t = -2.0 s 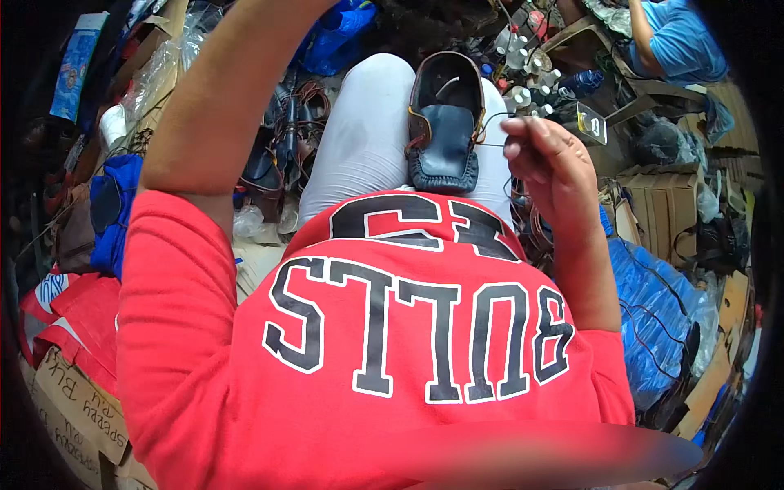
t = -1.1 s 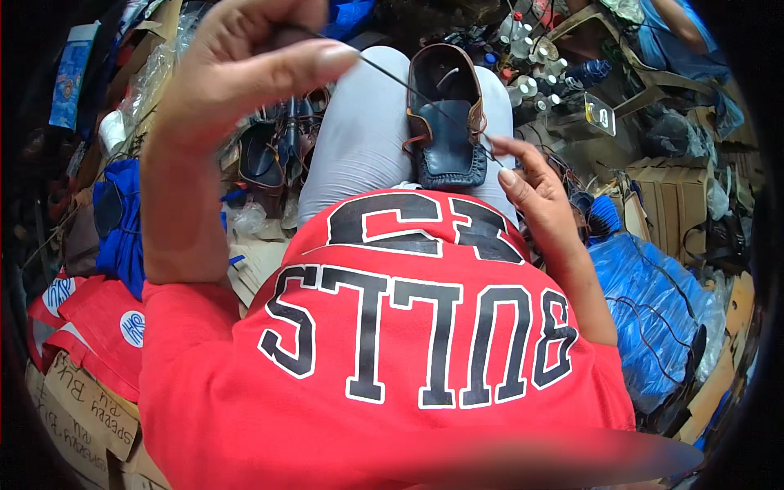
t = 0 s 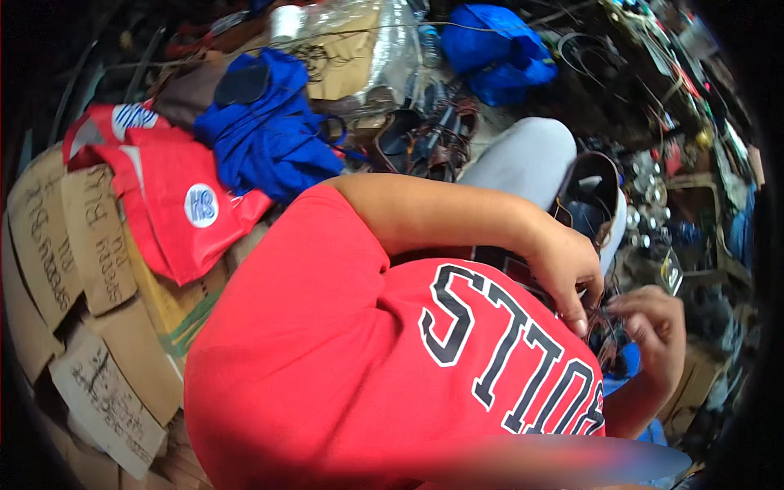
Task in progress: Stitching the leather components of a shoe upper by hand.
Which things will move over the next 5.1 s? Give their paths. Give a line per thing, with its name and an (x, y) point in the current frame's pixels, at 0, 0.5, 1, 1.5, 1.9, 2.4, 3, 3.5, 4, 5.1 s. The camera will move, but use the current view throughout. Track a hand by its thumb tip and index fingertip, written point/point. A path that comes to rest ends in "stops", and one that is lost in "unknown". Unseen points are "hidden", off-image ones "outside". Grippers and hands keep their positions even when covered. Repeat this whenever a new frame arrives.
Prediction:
navy and brown leather shoe upper: (586, 202) (586, 202) (590, 221) (558, 129) (516, 128) (496, 125) (486, 120) (483, 117) (489, 113) (534, 109)
needle with black thread: (600, 309) (491, 160) (603, 231) hidden hidden hidden hidden hidden hidden hidden
left hand: (577, 324)/(584, 298) (382, 81)/(375, 97) (593, 227)/(617, 208) (554, 151)/(560, 146) (524, 162)/(520, 155) (501, 147)/(500, 138) (499, 155)/(501, 141) (504, 153)/(497, 143) (509, 153)/(503, 147) (544, 145)/(541, 138)
right hand: (629, 319)/(623, 306) (611, 230)/(608, 237) (624, 229)/(614, 233) (600, 149)/(585, 153) (602, 139)/(585, 141) (677, 182)/(669, 180) (621, 108)/(629, 109) (625, 116)/(634, 100) (625, 118)/(632, 110) (588, 206)/(574, 210)

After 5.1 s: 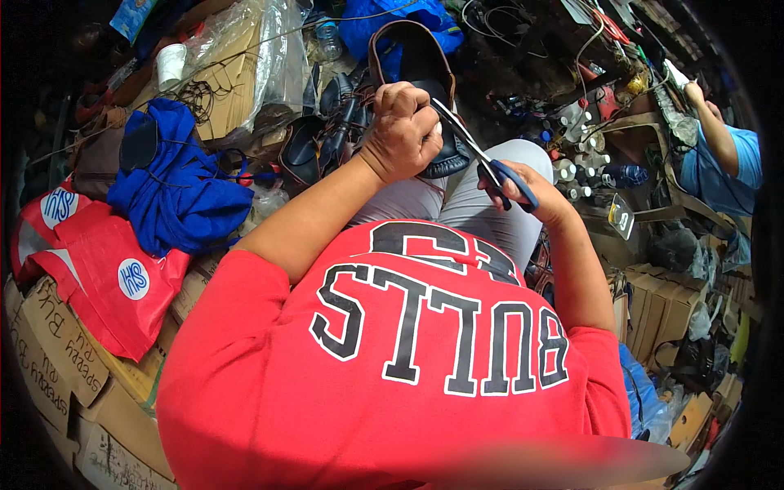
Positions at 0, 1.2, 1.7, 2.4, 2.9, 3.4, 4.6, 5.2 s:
navy and brown leather shoe upper: (423, 92) (415, 92) (412, 89) (399, 85) (402, 86) (425, 87) (467, 197) (467, 197)
needle with black thread: hidden hidden hidden hidden hidden hidden (571, 87) (541, 141)
blue-handled scissors: (485, 159) (475, 164) (479, 155) (554, 105) hidden hidden hidden hidden
left hand: (437, 130)/(432, 123) (429, 133)/(428, 128) (427, 132)/(426, 126) (415, 124)/(412, 116) (421, 124)/(418, 115) (439, 135)/(437, 127) (545, 99)/(538, 104) (545, 147)/(558, 134)
right hand: (495, 187)/(485, 188) (482, 192)/(488, 191) (490, 189)/(491, 181) (541, 113)/(554, 124) (546, 73)/(556, 68) (441, 47)/(436, 13) (662, 113)/(649, 98) (559, 146)/(562, 136)

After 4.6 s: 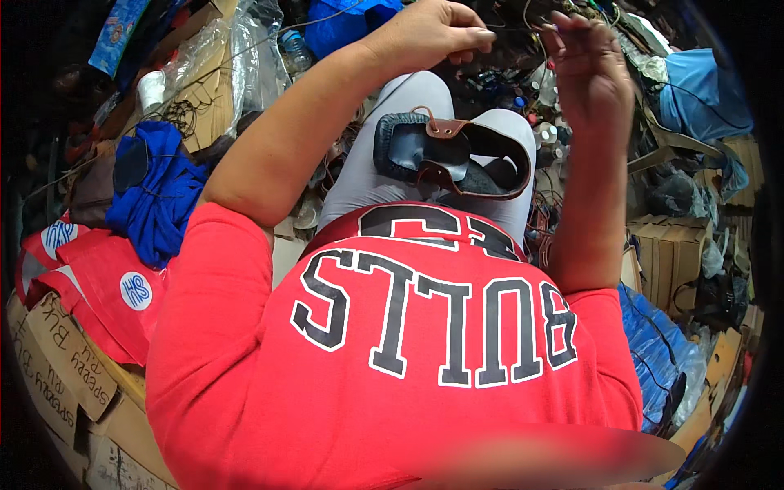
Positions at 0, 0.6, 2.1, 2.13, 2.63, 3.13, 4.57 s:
needle with black thread: (514, 28) (498, 80) (479, 76) (480, 77) (466, 110) (464, 108) (532, 96)
left hand: (495, 45)/(490, 53) (501, 81)/(512, 69) (470, 68)/(476, 64) (470, 70)/(476, 66) (467, 86)/(467, 81) (463, 89)/(464, 82) (442, 17)/(455, 27)
right hand: (605, 29)/(589, 18) (515, 78)/(518, 73) (489, 76)/(481, 74) (488, 78)/(481, 75) (477, 99)/(471, 94) (481, 96)/(473, 93) (691, 268)/(690, 258)

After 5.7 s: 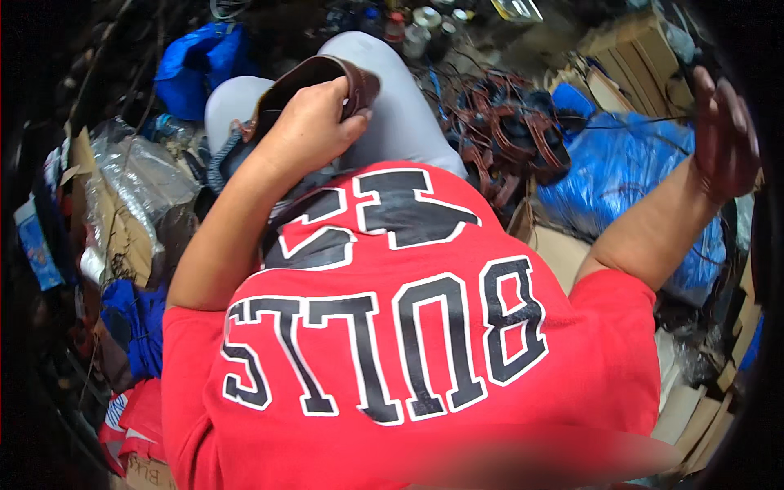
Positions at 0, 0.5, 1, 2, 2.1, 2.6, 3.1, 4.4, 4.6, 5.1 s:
navy and brown leather shoe upper: (294, 104) (225, 48) (227, 126) (205, 241) (202, 241) (218, 166) (291, 54) (326, 133) (332, 139) (335, 123)
needle with black thread: (612, 126) hidden hidden (305, 233) (338, 235) (329, 147) hidden (420, 138) (419, 141) (435, 118)
left hand: (364, 118)/(357, 96) (187, 46)/(226, 13) (234, 121)/(263, 93) (254, 240)/(266, 223) (249, 262)/(272, 233) (269, 193)/(280, 173) (360, 62)/(377, 65) (286, 93)/(333, 89) (287, 99)/(340, 93) (300, 84)/(344, 85)
right hand: (725, 97)/(704, 60) outside (284, 122)/(303, 97) (315, 262)/(300, 238) (321, 256)/(309, 236) (305, 168)/(320, 150) (389, 108)/(394, 86) (396, 99)/(371, 91) (388, 110)/(368, 95) (370, 111)/(350, 106)

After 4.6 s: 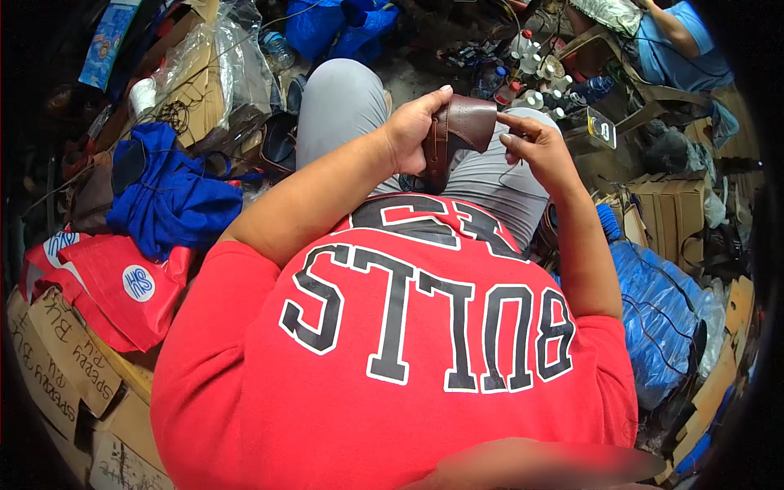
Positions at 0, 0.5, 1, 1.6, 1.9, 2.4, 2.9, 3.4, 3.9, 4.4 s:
navy and brown leather shoe upper: (457, 135) (463, 128) (478, 131) (478, 132) (479, 132) (481, 132) (482, 130) (465, 136) (471, 129) (471, 126)
needle with black thread: (508, 175) (530, 165) hidden hidden hidden hidden hidden (467, 103) (491, 104) (510, 108)
left hand: (448, 87)/(479, 110) (455, 84)/(479, 107) (476, 92)/(495, 118) (475, 90)/(492, 113) (477, 92)/(493, 112) (480, 93)/(501, 115) (478, 89)/(499, 113) (466, 80)/(489, 105) (487, 88)/(502, 105) (491, 122)/(503, 111)
right hand: (501, 142)/(492, 124) (489, 135)/(477, 123) (503, 142)/(487, 129) (497, 134)/(486, 124) (500, 136)/(488, 125) (494, 134)/(484, 127) (492, 124)/(483, 115) (474, 110)/(472, 101) (553, 6)/outside (695, 121)/(700, 73)

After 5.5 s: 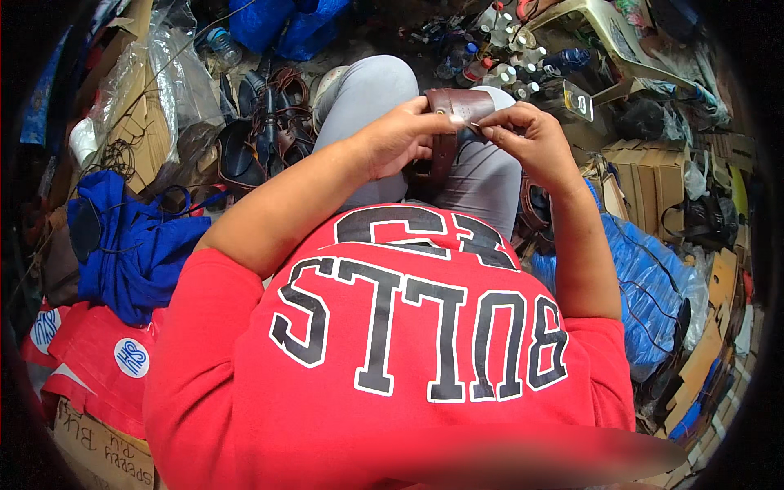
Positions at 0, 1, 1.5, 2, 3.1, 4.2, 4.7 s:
navy and brown leather shoe upper: (453, 129) (451, 134) (453, 136) (451, 143) (446, 146) (441, 146) (434, 148)
needle with black thread: (472, 125) (476, 130) (465, 129) (464, 142) (454, 150) (431, 144) (456, 121)
left hand: (458, 127)/(465, 113) (441, 119)/(452, 119) (445, 125)/(454, 123) (444, 136)/(452, 134) (435, 144)/(448, 141) (438, 158)/(446, 142) (414, 144)/(421, 140)
right hand: (488, 133)/(486, 126) (486, 141)/(478, 129) (482, 141)/(479, 137) (481, 149)/(478, 144) (474, 171)/(467, 156) (453, 147)/(471, 143) (445, 124)/(450, 138)

